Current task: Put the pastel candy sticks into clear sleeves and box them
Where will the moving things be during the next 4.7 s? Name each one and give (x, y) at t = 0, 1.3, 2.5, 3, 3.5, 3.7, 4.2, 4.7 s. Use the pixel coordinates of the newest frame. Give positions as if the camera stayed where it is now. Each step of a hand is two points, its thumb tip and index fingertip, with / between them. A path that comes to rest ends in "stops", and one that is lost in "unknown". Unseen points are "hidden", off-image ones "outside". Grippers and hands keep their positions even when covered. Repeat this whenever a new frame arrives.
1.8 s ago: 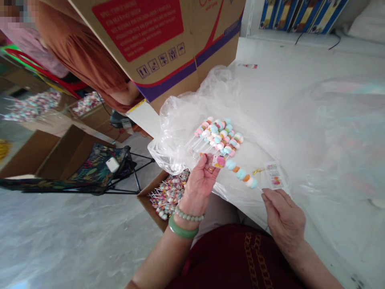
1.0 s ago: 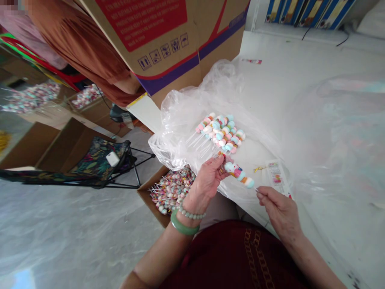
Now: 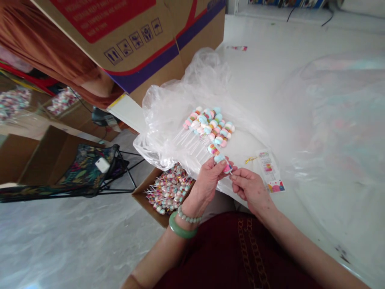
pastel candy stick: (220, 159) (220, 154) (216, 162) (222, 160) (228, 157) (225, 155) (231, 155) (238, 155)
clear printed candy sleeve: (219, 157) (221, 155) (216, 162) (222, 160) (229, 157) (226, 154) (232, 154) (239, 154)
gold twist tie: (250, 160) (250, 160) (250, 160) (249, 160) (248, 160) (247, 156) (231, 163) (232, 171)
left hand: (227, 161)/(229, 161) (240, 179)/(237, 175) (226, 162)/(235, 164) (232, 179)/(233, 189) (224, 172)/(224, 177) (222, 172)/(222, 175) (231, 168)/(230, 172) (231, 170)/(230, 178)
right hand: (231, 176)/(234, 182) (238, 173)/(234, 167) (230, 175)/(227, 174) (229, 176)/(231, 169) (254, 159)/(250, 163) (253, 155)/(250, 159) (240, 167)/(236, 171) (240, 173)/(236, 177)

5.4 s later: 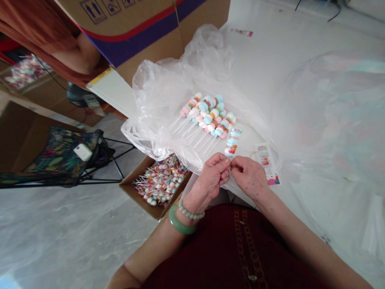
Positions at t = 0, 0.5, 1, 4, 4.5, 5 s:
pastel candy stick: (232, 144) (227, 141) (238, 152) (202, 197) (164, 186) hidden
clear printed candy sleeve: (233, 142) (228, 139) (240, 151) (202, 197) (164, 186) hidden
gold twist tie: (230, 162) (228, 165) (228, 165) (210, 199) hidden hidden
left hand: (234, 160)/(225, 166) (227, 159)/(219, 163) (232, 167)/(227, 172) (202, 211)/(205, 207) (164, 190)/(164, 183) (218, 189)/(221, 188)
right hand: (236, 167)/(232, 171) (241, 170)/(236, 166) (236, 171)/(229, 171) (213, 196)/(217, 200) (256, 170)/(255, 174) (267, 165)/(268, 159)

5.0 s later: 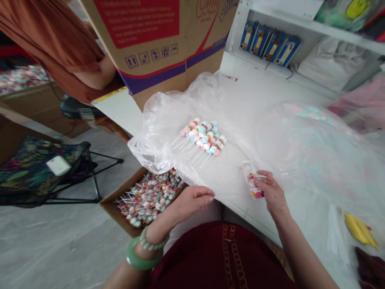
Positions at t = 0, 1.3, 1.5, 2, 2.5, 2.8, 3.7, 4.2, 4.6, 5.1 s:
clear printed candy sleeve: (253, 180) (193, 168) (193, 163) (200, 162) (197, 163) (197, 162) (208, 165) (211, 166) stops
pastel candy stick: hidden (222, 168) (224, 179) (228, 181) (225, 178) (222, 175) (219, 179) (216, 173) (209, 166) (209, 167)
left hand: (214, 198)/(216, 198) (188, 160)/(190, 165) (188, 158)/(187, 159) (195, 155)/(196, 157) (192, 159)/(193, 160) (194, 160)/(194, 162) (211, 165)/(212, 163) (218, 169)/(218, 171) (216, 170)/(218, 173) (217, 167)/(217, 170)
right hand: (253, 178)/(253, 173) (231, 183)/(230, 186) (237, 197)/(234, 196) (244, 201)/(239, 195) (241, 198)/(238, 193) (242, 196)/(238, 190) (230, 196)/(231, 201) (225, 190)/(226, 194) (224, 186)/(222, 187) (223, 185)/(224, 191)

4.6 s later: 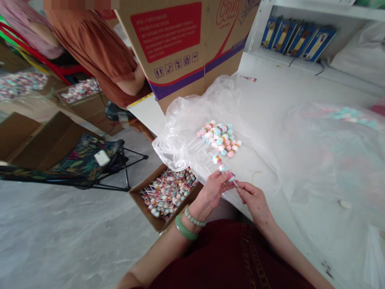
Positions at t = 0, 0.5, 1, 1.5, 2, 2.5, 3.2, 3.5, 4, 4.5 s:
clear printed candy sleeve: (223, 167) (223, 169) (218, 164) (221, 167) (241, 173) (236, 170) (239, 167) (239, 168) (257, 229) (226, 220)
pastel candy stick: (223, 167) (222, 168) (219, 165) (223, 168) (241, 174) (236, 170) (238, 167) (239, 168) (256, 229) (226, 220)
gold twist tie: (257, 172) (257, 172) (257, 172) (257, 172) (257, 172) (246, 174) (229, 177) (228, 178) hidden hidden
left hand: (230, 171)/(231, 175) (230, 169)/(231, 171) (236, 174)/(237, 175) (236, 173)/(241, 173) (244, 187)/(243, 199) (230, 181)/(228, 186) (236, 179)/(233, 187) (235, 179)/(231, 188) (238, 212)/(233, 215) (221, 170)/(220, 168)
right hand: (237, 188)/(235, 189) (236, 187)/(236, 193) (239, 186)/(231, 180) (234, 181)/(232, 186) (238, 178)/(237, 175) (261, 172)/(259, 176) (239, 183)/(234, 185) (236, 182)/(235, 183) (243, 216)/(241, 219) unknown

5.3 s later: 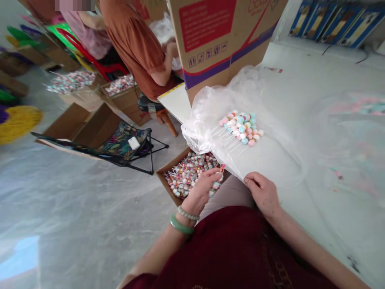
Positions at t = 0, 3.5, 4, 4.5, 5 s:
bunch of gold twist ties: hidden outside outside (356, 219) (373, 221)
right hand: (243, 181)/(242, 184) outside outside outside/(379, 234) (374, 241)/(367, 234)

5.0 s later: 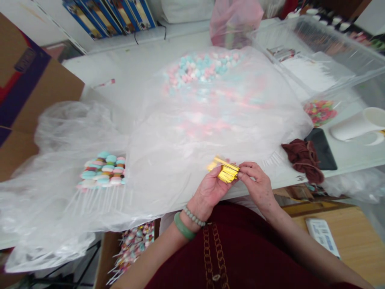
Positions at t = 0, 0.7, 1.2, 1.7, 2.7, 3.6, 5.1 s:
bunch of gold twist ties: (224, 169) (222, 173) (220, 173) (220, 172) (215, 170) (214, 171) (241, 158)
left hand: (223, 165)/(228, 161) (222, 166)/(224, 165) (225, 169)/(226, 167) (223, 168)/(226, 166) (222, 168)/(221, 164) (218, 168)/(217, 165) (251, 159)/(252, 155)
right hand: (240, 174)/(236, 173) (235, 177)/(235, 180) (232, 178)/(234, 183) (233, 174)/(231, 174) (231, 177)/(232, 176) (237, 180)/(236, 185) (252, 160)/(248, 165)

